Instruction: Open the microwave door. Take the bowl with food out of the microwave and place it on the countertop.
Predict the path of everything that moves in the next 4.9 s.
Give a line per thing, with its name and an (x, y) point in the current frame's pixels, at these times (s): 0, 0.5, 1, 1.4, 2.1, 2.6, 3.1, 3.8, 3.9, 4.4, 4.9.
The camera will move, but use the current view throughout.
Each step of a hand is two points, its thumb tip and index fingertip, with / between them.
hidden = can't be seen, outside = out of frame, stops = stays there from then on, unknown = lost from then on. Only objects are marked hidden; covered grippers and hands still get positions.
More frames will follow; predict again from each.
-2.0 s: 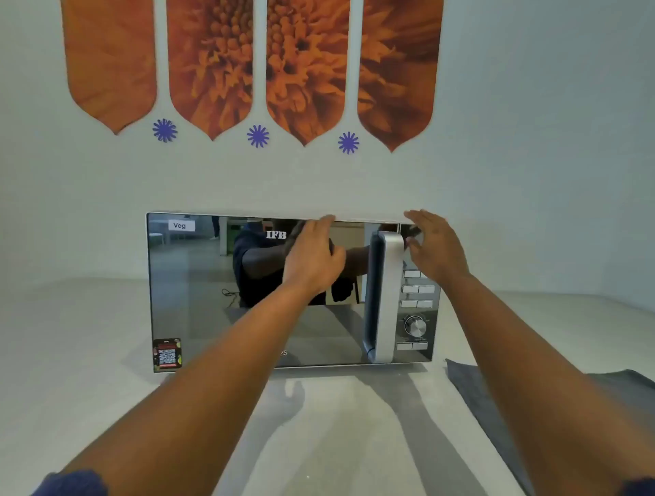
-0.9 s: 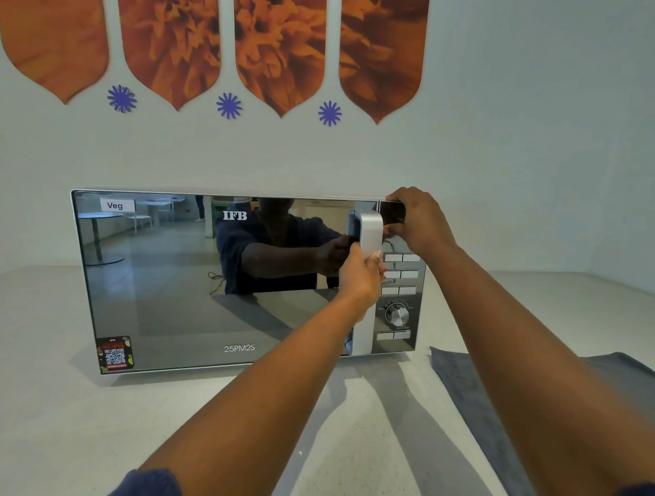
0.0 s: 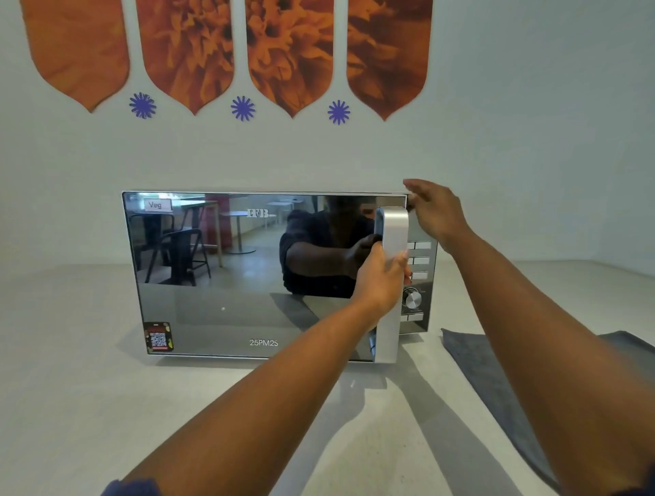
mirrored microwave door: (261, 276) (250, 297) (222, 343) (163, 399) outside outside outside (89, 294) stops
left hand: (405, 245)/(396, 243) (378, 231)/(413, 280) (212, 183)/(243, 187) (54, 150)/(129, 182) outside outside (4, 210)/outside (216, 264)/(223, 264) (221, 265)/(228, 267) (230, 268)/(237, 269) (249, 265)/(255, 266)
right hand: (412, 193)/(405, 181) (367, 185)/(349, 185) (321, 190)/(294, 187) (154, 195)/(122, 186) outside outside (105, 299)/(51, 255) (287, 265)/(283, 253) (292, 263)/(290, 253) (293, 252)/(293, 268) (290, 260)/(289, 274)

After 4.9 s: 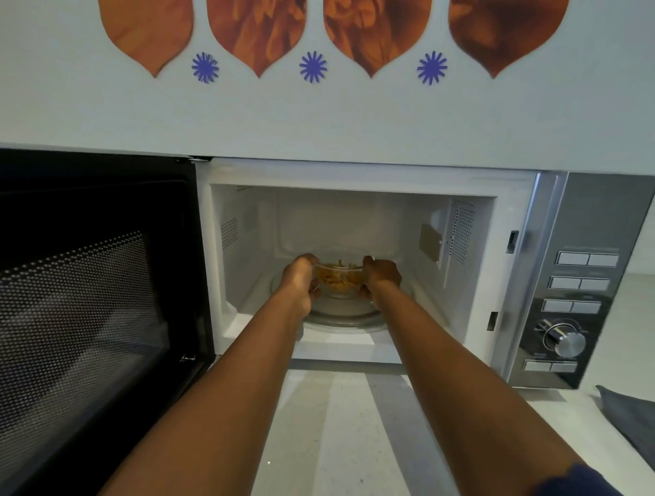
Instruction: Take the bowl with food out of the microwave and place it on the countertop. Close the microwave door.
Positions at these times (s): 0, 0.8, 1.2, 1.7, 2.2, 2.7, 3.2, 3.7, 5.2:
glass bowl of orange food: (339, 279) (349, 276) (388, 285) (571, 305) outside outside outside outside outside
left hand: (316, 262)/(323, 264) (308, 249)/(324, 250) (335, 253)/(350, 238) (474, 259)/(477, 242) outside outside outside outside (516, 211)/(485, 145)
right hand: (365, 257)/(361, 274) (381, 253)/(376, 270) (424, 246)/(411, 273) (632, 253)/(579, 263) outside outside outside outside (567, 220)/(540, 183)

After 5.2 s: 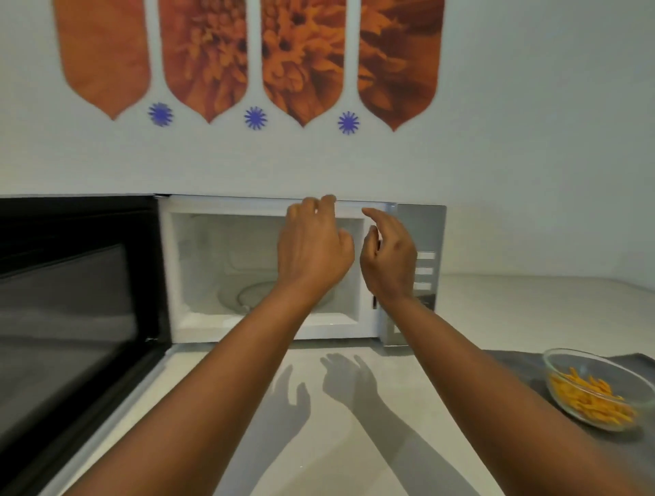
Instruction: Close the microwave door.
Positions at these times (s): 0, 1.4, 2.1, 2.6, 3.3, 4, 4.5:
mirrored microwave door: (72, 322) outside (37, 379) (174, 362) (249, 323) (262, 295) (264, 277)
left hand: (340, 225)/(328, 191) (24, 203)/(19, 209) (44, 195)/(63, 207) (147, 193)/(152, 204) (261, 184)/(250, 195) (296, 204)/(290, 194) (306, 213)/(296, 196)
right hand: (376, 229)/(365, 210) (93, 233)/(39, 198) (127, 217)/(78, 196) (180, 193)/(143, 199) (293, 211)/(271, 206) (349, 209)/(339, 199) (353, 207)/(364, 183)

